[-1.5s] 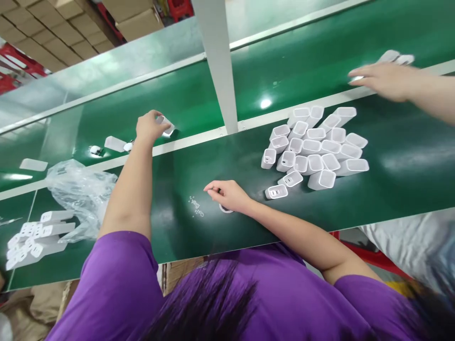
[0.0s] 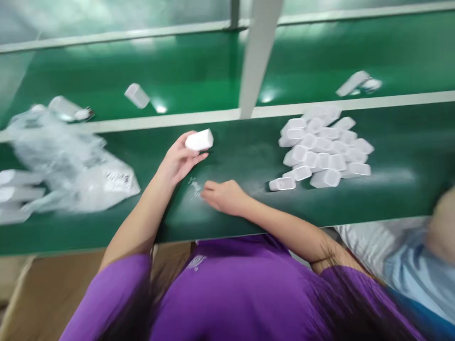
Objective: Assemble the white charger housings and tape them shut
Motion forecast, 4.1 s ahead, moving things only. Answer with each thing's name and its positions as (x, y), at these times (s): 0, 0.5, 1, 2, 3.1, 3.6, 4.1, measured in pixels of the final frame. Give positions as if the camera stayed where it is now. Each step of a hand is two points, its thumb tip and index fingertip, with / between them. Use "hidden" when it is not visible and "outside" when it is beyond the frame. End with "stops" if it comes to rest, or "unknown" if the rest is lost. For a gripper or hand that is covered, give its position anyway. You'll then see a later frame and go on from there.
white charger housing: (200, 141) (202, 146) (205, 151) (207, 157) (221, 160) (216, 159) (212, 161)

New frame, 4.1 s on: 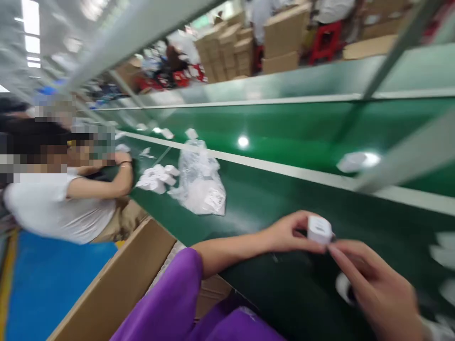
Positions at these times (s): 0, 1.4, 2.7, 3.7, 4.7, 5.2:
white charger housing: (320, 230) (321, 246) (315, 244) (310, 246) (291, 191) (304, 149)
left hand: (332, 259)/(322, 224) (336, 259)/(332, 234) (327, 241)/(321, 229) (325, 243)/(322, 240) (298, 197)/(292, 179) (323, 151)/(309, 134)

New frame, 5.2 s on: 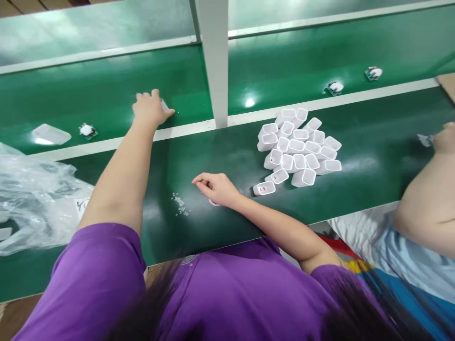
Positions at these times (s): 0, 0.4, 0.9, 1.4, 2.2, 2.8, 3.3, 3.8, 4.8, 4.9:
white charger housing: (164, 107) (140, 114) stops
white charger housing: (267, 142) (267, 142) (212, 147) (175, 177) (175, 188) (180, 186) (180, 186) (176, 185) (169, 192) (170, 193)
left hand: (179, 104)/(161, 89) (263, 149)/(260, 130) (212, 156)/(217, 132) (182, 180)/(178, 162) (187, 188)/(186, 174) (204, 188)/(196, 172) (203, 189)/(197, 166) (201, 188)/(196, 166) (190, 186)/(194, 178) (190, 186)/(194, 179)
right hand: (198, 184)/(192, 185) (199, 187)/(197, 191) (193, 209)/(190, 209) (191, 209)/(195, 209) (200, 174)/(198, 176) (200, 176)/(195, 178) (203, 176)/(197, 177) (202, 179)/(194, 177) (188, 187)/(194, 185) (188, 187)/(194, 186)

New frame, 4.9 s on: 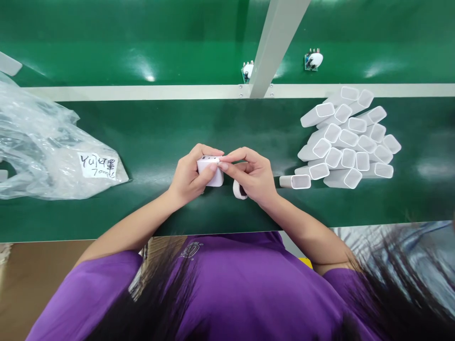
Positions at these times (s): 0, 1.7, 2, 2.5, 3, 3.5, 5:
white charger housing: (210, 170) (157, 55) (148, 57) stops
white charger housing: (296, 182) (296, 182) (296, 182) (296, 182) (292, 160) (220, 149) (205, 154)
left hand: (219, 163)/(221, 155) (174, 62)/(148, 35) (213, 79)/(207, 72) (278, 168)/(299, 152) (282, 165)/(307, 146) (216, 153)/(215, 139) (199, 147)/(219, 143)
right hand: (219, 165)/(221, 164) (215, 171)/(209, 172) (206, 190)/(201, 189) (208, 191)/(202, 195) (208, 180)/(205, 181) (238, 149)/(237, 151) (236, 149)/(228, 152)

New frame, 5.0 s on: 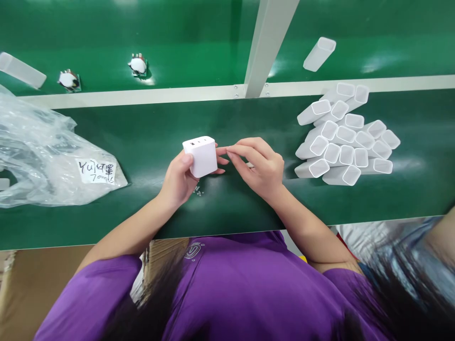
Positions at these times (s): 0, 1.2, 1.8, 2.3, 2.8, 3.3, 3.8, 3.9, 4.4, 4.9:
white charger housing: (200, 156) (210, 164) (211, 165) (215, 162) (214, 163) (209, 161) (209, 158) (208, 158) (206, 170) (207, 171)
left hand: (193, 150)/(215, 145) (216, 160)/(221, 151) (216, 164)/(220, 152) (226, 176)/(224, 154) (228, 176)/(222, 153) (221, 172)/(215, 149) (214, 160)/(213, 144) (215, 160)/(213, 143) (214, 162)/(213, 158) (216, 160)/(214, 159)
right hand: (232, 150)/(224, 153) (223, 158)/(226, 162) (224, 157)/(224, 161) (229, 157)/(226, 161) (228, 160)/(224, 162) (227, 167)/(214, 161) (225, 160)/(212, 154) (223, 159)/(213, 153) (213, 164)/(209, 159) (213, 163)/(211, 160)

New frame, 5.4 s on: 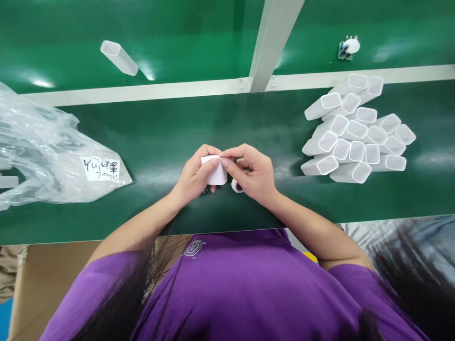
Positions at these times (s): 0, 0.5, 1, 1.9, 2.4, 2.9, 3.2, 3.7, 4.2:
left hand: (223, 156)/(220, 159) (223, 155)/(220, 161) (222, 160)/(221, 163) (224, 166)/(223, 162) stops
right hand: (223, 160)/(218, 158) (220, 161)/(217, 157) (217, 164)/(218, 162) (221, 172)/(219, 168) (220, 170)/(216, 164) (220, 167)/(220, 167) stops

